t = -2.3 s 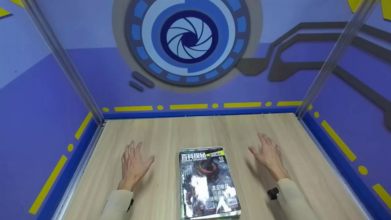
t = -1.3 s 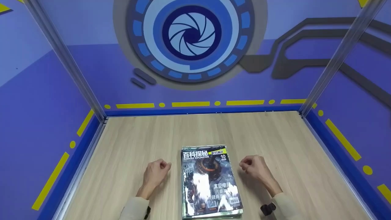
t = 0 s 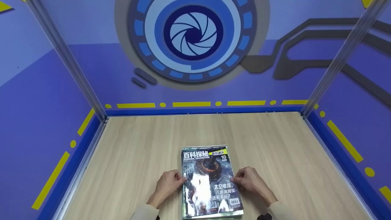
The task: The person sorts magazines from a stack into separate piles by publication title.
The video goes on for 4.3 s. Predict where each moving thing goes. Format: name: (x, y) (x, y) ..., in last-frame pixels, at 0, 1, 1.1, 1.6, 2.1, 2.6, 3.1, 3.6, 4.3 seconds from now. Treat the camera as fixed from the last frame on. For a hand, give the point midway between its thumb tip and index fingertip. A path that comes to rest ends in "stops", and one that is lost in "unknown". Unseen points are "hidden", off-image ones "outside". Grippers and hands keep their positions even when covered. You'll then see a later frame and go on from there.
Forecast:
dark science magazine: (211, 180) (211, 181) (212, 180) (214, 180) (218, 178) (223, 175) (234, 162) (249, 152) (257, 147)
left hand: (186, 182) (188, 182) (188, 182) (190, 183) (195, 185) (201, 185) (212, 172) (228, 161) (240, 155)
right hand: (234, 182) (234, 183) (234, 183) (237, 182) (242, 183) (248, 180) (258, 171) (272, 160) (278, 153)

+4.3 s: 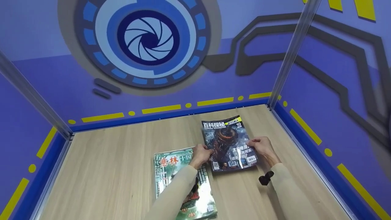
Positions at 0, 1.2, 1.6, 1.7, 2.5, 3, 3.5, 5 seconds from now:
left hand: (213, 153) (219, 154) (213, 150) (209, 148) (188, 151) (175, 167) (166, 181) (163, 195)
right hand: (249, 145) (252, 146) (256, 144) (256, 143) (229, 157) (218, 169) (213, 178) (209, 186)

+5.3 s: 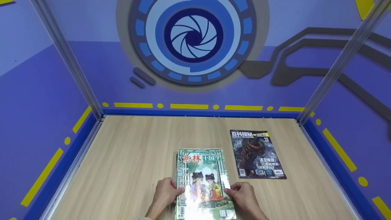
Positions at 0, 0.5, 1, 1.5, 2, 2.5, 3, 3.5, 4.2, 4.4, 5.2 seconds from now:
green illustrated magazine: (204, 184) (204, 184) (204, 185) (205, 184) (207, 182) (205, 175) (204, 166) (203, 157) (202, 144) (202, 141) (200, 134)
left hand: (183, 190) (183, 190) (184, 190) (185, 190) (185, 188) (185, 182) (184, 173) (184, 164) (185, 150) (185, 146) (184, 137)
right hand: (229, 192) (229, 191) (230, 191) (230, 191) (230, 189) (230, 182) (228, 173) (226, 163) (224, 150) (223, 147) (221, 139)

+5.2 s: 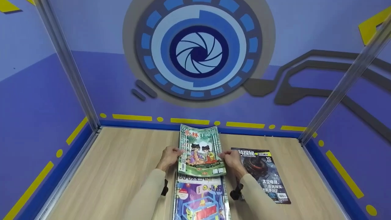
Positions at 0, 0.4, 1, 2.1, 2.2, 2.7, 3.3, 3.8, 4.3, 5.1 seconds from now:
left hand: (184, 154) (183, 152) (183, 151) (183, 153) (183, 154) (182, 155) (176, 160) (174, 164) (176, 191) (179, 201)
right hand: (222, 158) (220, 157) (223, 155) (221, 157) (221, 157) (220, 159) (224, 160) (229, 167) (226, 192) (225, 201)

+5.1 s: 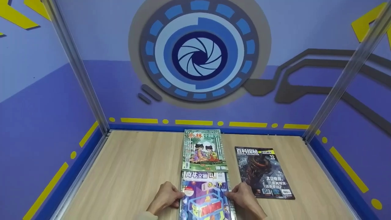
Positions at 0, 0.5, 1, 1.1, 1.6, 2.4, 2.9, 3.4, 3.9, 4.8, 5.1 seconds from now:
purple and white magazine: (205, 200) (205, 202) (205, 204) (205, 205) (205, 206) (209, 207) (211, 206) (214, 206) (217, 204) (202, 195) (196, 189)
left hand: (185, 198) (184, 205) (184, 208) (184, 208) (183, 216) (188, 219) (191, 219) (193, 219) (195, 219) (183, 209) (177, 204)
right hand: (230, 197) (231, 203) (232, 206) (232, 207) (232, 219) outside outside outside (241, 218) (225, 203) (219, 195)

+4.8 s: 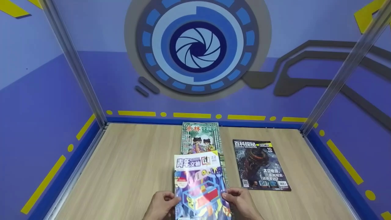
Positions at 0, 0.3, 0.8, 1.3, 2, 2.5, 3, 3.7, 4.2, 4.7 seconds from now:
purple and white magazine: (200, 188) (194, 182) (181, 171) (166, 162) (153, 160) (151, 161) stops
left hand: (181, 202) (175, 197) (164, 185) (150, 175) (139, 170) (136, 170) (134, 170) (134, 166) (147, 169) (161, 175)
right hand: (223, 196) (216, 187) (204, 174) (188, 167) (174, 164) (173, 166) (174, 167) (173, 164) (190, 161) (215, 175)

